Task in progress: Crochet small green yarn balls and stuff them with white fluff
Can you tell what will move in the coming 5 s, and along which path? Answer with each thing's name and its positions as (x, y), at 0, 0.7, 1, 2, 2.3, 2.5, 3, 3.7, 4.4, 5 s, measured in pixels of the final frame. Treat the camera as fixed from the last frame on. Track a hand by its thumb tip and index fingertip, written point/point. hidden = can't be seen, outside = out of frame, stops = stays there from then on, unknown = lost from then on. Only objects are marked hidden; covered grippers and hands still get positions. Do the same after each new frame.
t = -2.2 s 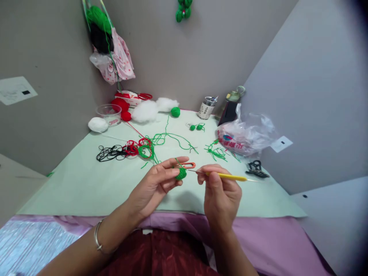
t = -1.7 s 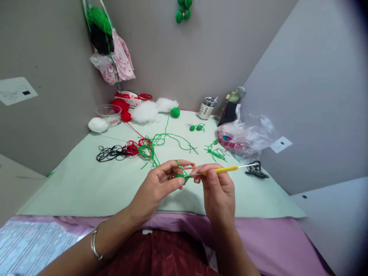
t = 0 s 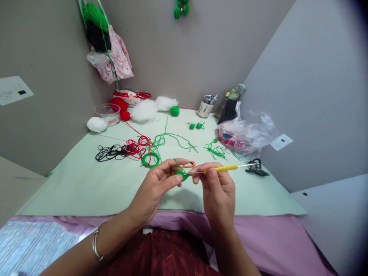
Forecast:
yellow-handled crochet hook: (224, 169) (229, 177) (202, 206) (223, 188) (228, 190) (221, 178) (225, 172) (224, 172) (223, 166) (201, 212)
loose coil of green yarn: (151, 159) (153, 166) (154, 166) (154, 166) (155, 166) (155, 167) (154, 166) (155, 167) (156, 169) (156, 170)
left hand: (185, 174)/(188, 162) (186, 175)/(189, 159) (189, 173)/(190, 160) (183, 177)/(185, 165) (185, 173)/(187, 160) (189, 178)/(190, 161) (185, 171)/(186, 159) (188, 175)/(187, 155) (187, 176)/(190, 162) (188, 176)/(189, 160)
right hand: (209, 167)/(199, 171) (207, 174)/(198, 172) (188, 181)/(182, 176) (197, 181)/(187, 178) (200, 178)/(192, 175) (201, 172)/(192, 172) (204, 169)/(194, 169) (206, 168)/(197, 171) (209, 166)/(199, 170) (189, 184)/(182, 179)

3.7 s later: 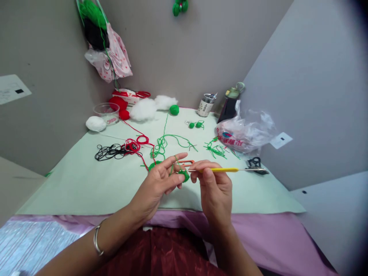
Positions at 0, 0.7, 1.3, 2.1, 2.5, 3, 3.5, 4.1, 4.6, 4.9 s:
yellow-handled crochet hook: (224, 170) (222, 165) (201, 210) (238, 180) (232, 177) (231, 187) (226, 190) (224, 172) (218, 203) (234, 183)
small green crochet piece: (185, 176) (185, 175) (184, 173) (177, 170) (181, 174) (181, 175) (186, 179) (186, 177) (181, 175) (182, 173)
loose coil of green yarn: (155, 166) (155, 167) (156, 169) hidden hidden hidden hidden hidden (165, 182) hidden
left hand: (188, 173)/(187, 154) (187, 174)/(190, 161) (188, 174)/(189, 159) (181, 167)/(184, 154) (184, 170)/(183, 168) (184, 172)/(182, 171) (190, 177)/(186, 173) (189, 175)/(186, 154) (188, 176)/(183, 154) (185, 170)/(187, 156)
right hand: (206, 166)/(197, 169) (209, 164)/(199, 168) (189, 183)/(182, 177) (213, 173)/(205, 169) (210, 171)/(201, 171) (204, 177)/(197, 175) (201, 180)/(192, 178) (207, 169)/(199, 173) (192, 184)/(183, 180) (209, 175)/(198, 175)

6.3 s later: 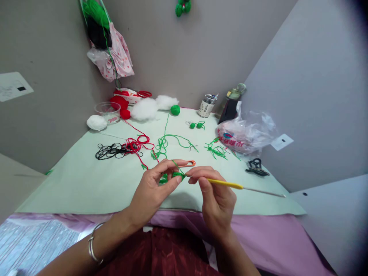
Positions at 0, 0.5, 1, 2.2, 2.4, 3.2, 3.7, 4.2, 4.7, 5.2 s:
yellow-handled crochet hook: (226, 184) (228, 179) (223, 189) (222, 165) (224, 183) (228, 186) (230, 177) (215, 198) (222, 170) (217, 199)
loose coil of green yarn: (164, 179) hidden hidden (165, 179) (162, 181) (161, 182) (168, 188) (166, 186) (164, 183) (162, 181)
left hand: (182, 176)/(188, 165) (184, 172)/(186, 156) (185, 170)/(190, 162) (184, 174)/(187, 162) (183, 175)/(186, 166) (183, 177)/(187, 165) (185, 173)/(187, 158) (186, 171)/(191, 163) (186, 176)/(190, 163) (186, 177)/(186, 163)
right hand: (201, 176)/(192, 178) (206, 173)/(197, 173) (198, 176)/(191, 172) (207, 166)/(198, 172) (198, 176)/(189, 177) (202, 178)/(192, 181) (207, 172)/(198, 175) (193, 179)/(188, 174) (206, 168)/(197, 172) (191, 183)/(183, 179)

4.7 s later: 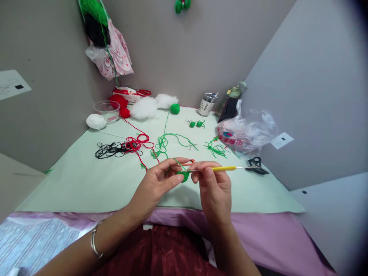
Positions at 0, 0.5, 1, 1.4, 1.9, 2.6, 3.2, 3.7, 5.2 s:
yellow-handled crochet hook: (223, 169) (217, 198) (222, 180) (210, 197) (225, 172) (203, 212) (218, 183) (217, 172) (207, 197)
loose coil of green yarn: (164, 182) (162, 180) (168, 194) (175, 198) hidden hidden (172, 187) (175, 190) (168, 190)
left hand: (186, 174)/(190, 161) (186, 176)/(186, 161) (190, 175)/(192, 158) (187, 170)/(192, 163) (187, 175)/(193, 161) (187, 174)/(184, 154) (188, 172)/(185, 154) (188, 177)/(191, 159) (188, 171)/(186, 155)
right hand: (206, 167)/(197, 170) (191, 182)/(183, 178) (198, 170)/(190, 171) (191, 178)/(185, 172) (203, 168)/(195, 169) (190, 183)/(180, 179) (193, 174)/(186, 170) (198, 168)/(192, 169) (188, 178)/(181, 173)

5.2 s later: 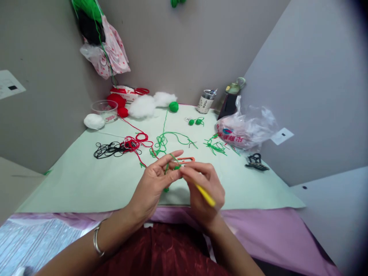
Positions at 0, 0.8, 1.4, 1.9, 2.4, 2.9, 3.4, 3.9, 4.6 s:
yellow-handled crochet hook: (205, 195) (218, 162) (225, 167) (224, 174) (234, 171) (229, 172) (229, 173) (221, 180) (224, 167)
small green crochet piece: (178, 169) (182, 172) (180, 173) (184, 176) (181, 176) (181, 176) (181, 176) (184, 178) (183, 175)
left hand: (186, 169)/(185, 153) (184, 171)/(188, 159) (183, 171)/(186, 160) (189, 173)/(191, 161) (184, 169)/(187, 167) (184, 169)/(185, 169) (185, 170)/(184, 170) (189, 172)/(182, 148) (186, 171)/(185, 155)
right hand: (187, 176)/(179, 171) (204, 160)/(195, 165) (204, 165)/(194, 169) (201, 165)/(194, 165) (213, 166)/(205, 166) (206, 166)/(197, 169) (205, 167)/(196, 169) (196, 172)/(188, 171) (208, 166)/(197, 169)

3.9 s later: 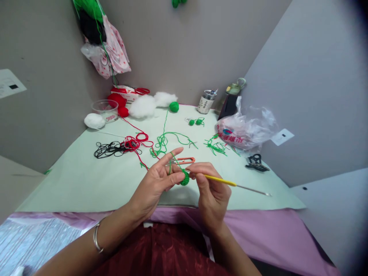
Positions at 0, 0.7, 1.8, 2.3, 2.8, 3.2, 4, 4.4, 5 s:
yellow-handled crochet hook: (221, 181) (224, 167) (202, 211) (222, 179) (219, 175) (224, 166) (222, 174) (214, 188) (219, 165)
left hand: (189, 172)/(182, 148) (186, 171)/(185, 156) (187, 173)/(182, 154) (188, 172)/(189, 157) (185, 170)/(187, 155) (184, 173)/(187, 160) (186, 170)/(185, 152) (184, 167)/(189, 157) (185, 172)/(187, 160)
right hand: (197, 173)/(188, 172) (208, 166)/(197, 170) (189, 183)/(179, 180) (194, 172)/(187, 170) (197, 169)/(190, 168) (207, 165)/(196, 168) (201, 168)/(191, 169) (193, 174)/(187, 168) (204, 163)/(195, 165)

